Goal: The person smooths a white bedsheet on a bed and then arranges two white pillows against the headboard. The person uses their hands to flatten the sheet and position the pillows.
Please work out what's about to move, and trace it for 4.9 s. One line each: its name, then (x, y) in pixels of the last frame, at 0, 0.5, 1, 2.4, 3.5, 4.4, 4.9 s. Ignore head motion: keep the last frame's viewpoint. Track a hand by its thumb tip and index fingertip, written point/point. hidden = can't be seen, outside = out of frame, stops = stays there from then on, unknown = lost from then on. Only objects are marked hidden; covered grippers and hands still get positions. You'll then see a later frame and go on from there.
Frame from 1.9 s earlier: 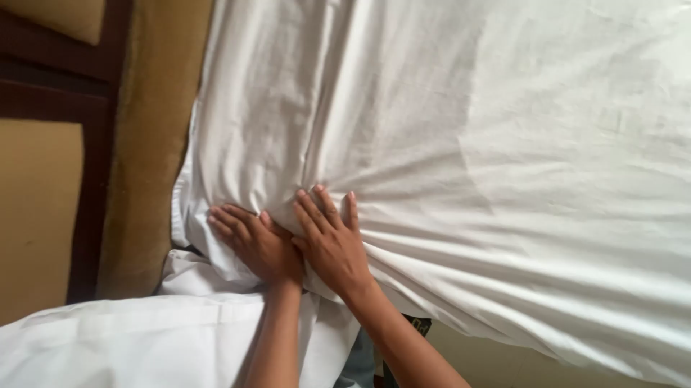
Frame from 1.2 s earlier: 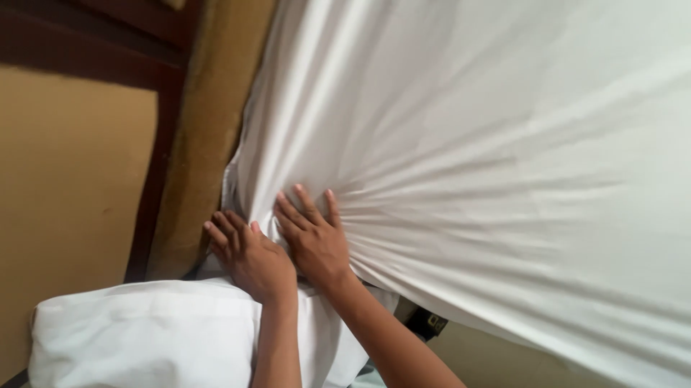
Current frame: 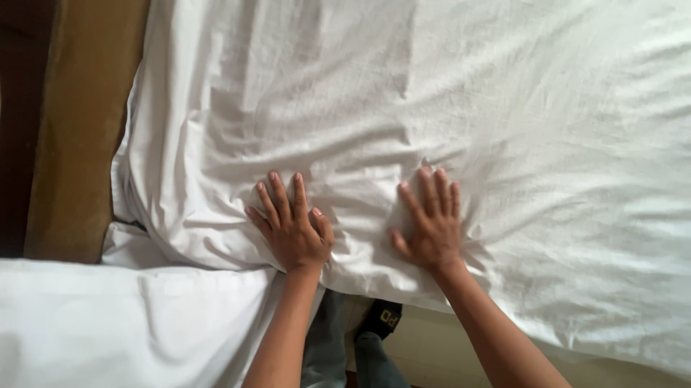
white bedsheet: (421, 145) (413, 148) (367, 140) (383, 141) (457, 173) (544, 180) (534, 166)
left hand: (314, 210)/(295, 174) (307, 214)/(255, 202) (238, 199)/(177, 206) (240, 197)/(187, 197) (422, 268)/(381, 260) (571, 253)/(582, 215) (558, 251)/(569, 217)
right hand: (397, 221)/(410, 180) (389, 233)/(386, 198) (350, 258)/(364, 204) (313, 225)/(288, 207) (517, 306)/(541, 276) (606, 244)/(646, 213) (594, 244)/(643, 216)

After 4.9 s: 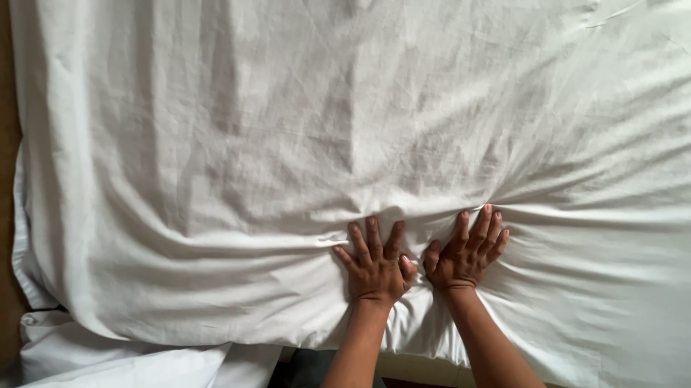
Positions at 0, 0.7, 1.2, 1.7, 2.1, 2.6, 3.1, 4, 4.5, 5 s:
white bedsheet: (367, 172) (363, 181) (410, 164) (397, 160) (387, 173) (398, 184) (529, 232) (578, 299) (589, 279) (589, 279)
left hand: (403, 254)/(397, 221) (384, 254)/(378, 221) (330, 242)/(308, 204) (375, 264)/(327, 252) (375, 278)/(334, 260) (376, 288)/(340, 265) (396, 316)/(360, 308) (492, 331)/(470, 314) (560, 344)/(540, 330) (569, 343)/(550, 330)
right hand: (438, 240)/(467, 209) (422, 241)/(447, 211) (381, 247)/(391, 194) (431, 281)/(429, 240) (435, 270)/(431, 235) (436, 276)/(438, 241) (459, 324)/(458, 292) (589, 345)/(590, 317) (640, 333)/(640, 307) (652, 323)/(646, 295)

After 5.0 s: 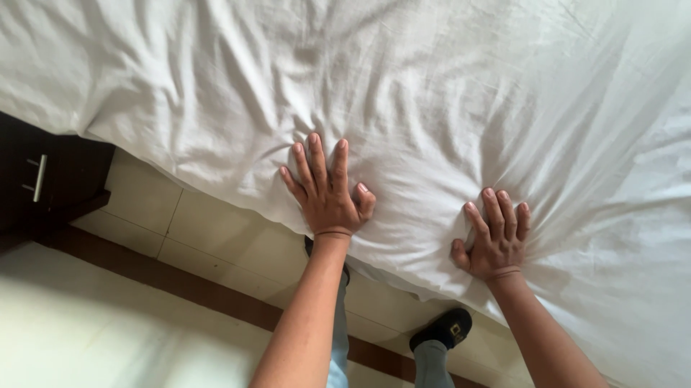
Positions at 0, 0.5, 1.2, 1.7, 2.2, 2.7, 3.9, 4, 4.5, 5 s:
white bedsheet: (416, 129) (427, 167) (507, 228) (571, 247) (607, 250) (651, 202) (656, 194) (651, 189) (632, 187) (679, 203)
left hand: (357, 180)/(339, 138) (301, 163)/(271, 123) (407, 197)/(358, 165) (488, 233)/(457, 197) (502, 278)/(476, 246) (559, 277)/(551, 247) (573, 271)/(555, 242) (569, 258)/(553, 227) (549, 230)/(534, 202) (647, 288)/(655, 255)
right hand: (459, 236)/(468, 202) (393, 233)/(410, 197) (438, 290)/(461, 261) (516, 314)/(541, 289) (594, 345)/(603, 321) (635, 310)/(660, 284) (651, 292)/(673, 267) (650, 287)/(678, 263) (629, 270)/(640, 240) (669, 299)/(690, 277)

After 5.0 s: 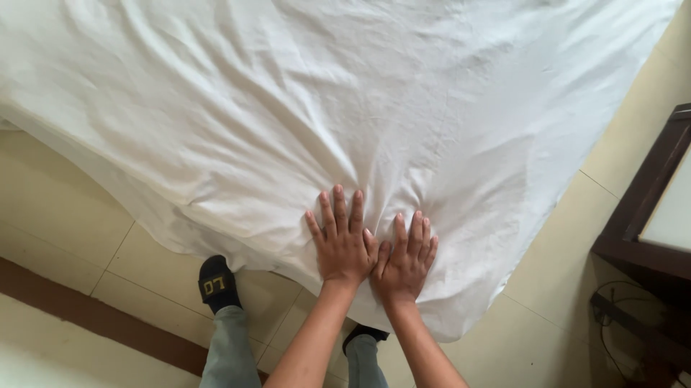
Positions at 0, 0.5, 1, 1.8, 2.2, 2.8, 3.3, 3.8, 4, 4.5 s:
white bedsheet: (340, 124) (327, 33) outside stops
left hand: (364, 231)/(355, 191) (368, 276)/(366, 233) (340, 332)/(334, 314) unknown
right hand: (385, 242)/(402, 216) (375, 293)/(390, 258) (448, 335)/(457, 305) unknown

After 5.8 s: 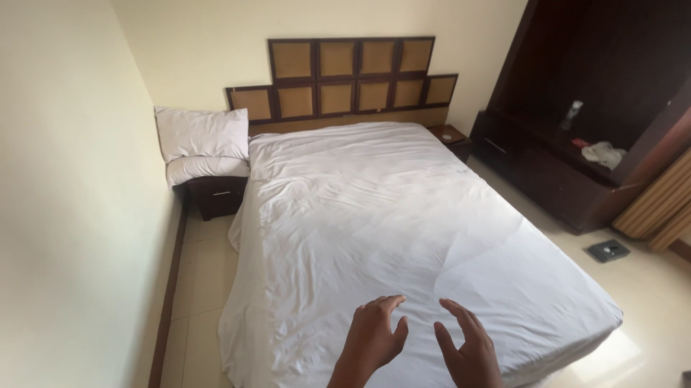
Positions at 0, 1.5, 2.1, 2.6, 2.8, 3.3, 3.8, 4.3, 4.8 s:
left hand: (404, 319)/(401, 299) (186, 257)/(182, 245) (153, 215)/(155, 206) (148, 193)/(151, 186) (150, 180)/(154, 175) (157, 159)/(161, 155) (171, 145)/(177, 143) (192, 138)/(198, 136) (194, 111)/(198, 109)
right hand: (438, 324)/(443, 302) (241, 237)/(241, 220) (204, 214)/(211, 199) (188, 195)/(195, 180) (192, 179)/(198, 166) (189, 157)/(197, 150) (184, 157)/(194, 150) (207, 147)/(216, 141) (210, 118)/(216, 113)

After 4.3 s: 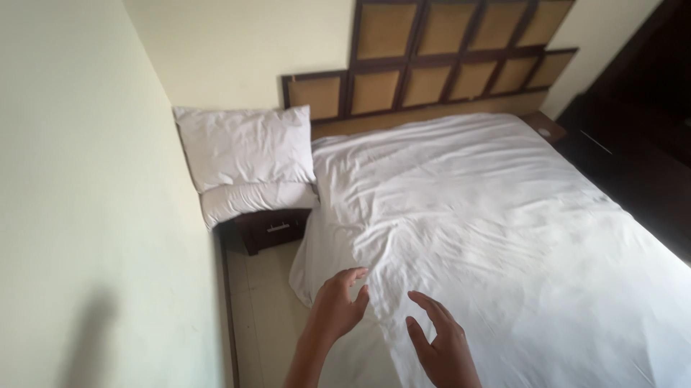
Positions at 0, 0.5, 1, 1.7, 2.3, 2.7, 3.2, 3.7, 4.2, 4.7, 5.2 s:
left hand: (365, 287)/(363, 270) (341, 212)/(339, 199) (318, 151)/(319, 143) (315, 122)/(319, 116) (317, 115)/(320, 111) (301, 95)/(308, 92) (275, 65)/(280, 63) (249, 49)/(250, 47) (221, 58)/(217, 57) (209, 83)/(204, 80) (203, 95)/(198, 90)
right hand: (409, 319)/(412, 294) (376, 228)/(376, 210) (349, 189)/(353, 174) (335, 155)/(343, 145) (336, 139)/(344, 132) (314, 130)/(326, 125) (291, 90)/(300, 86) (273, 68)/(277, 65) (249, 58)/(249, 54) (244, 69)/(243, 64) (237, 75)/(235, 71)

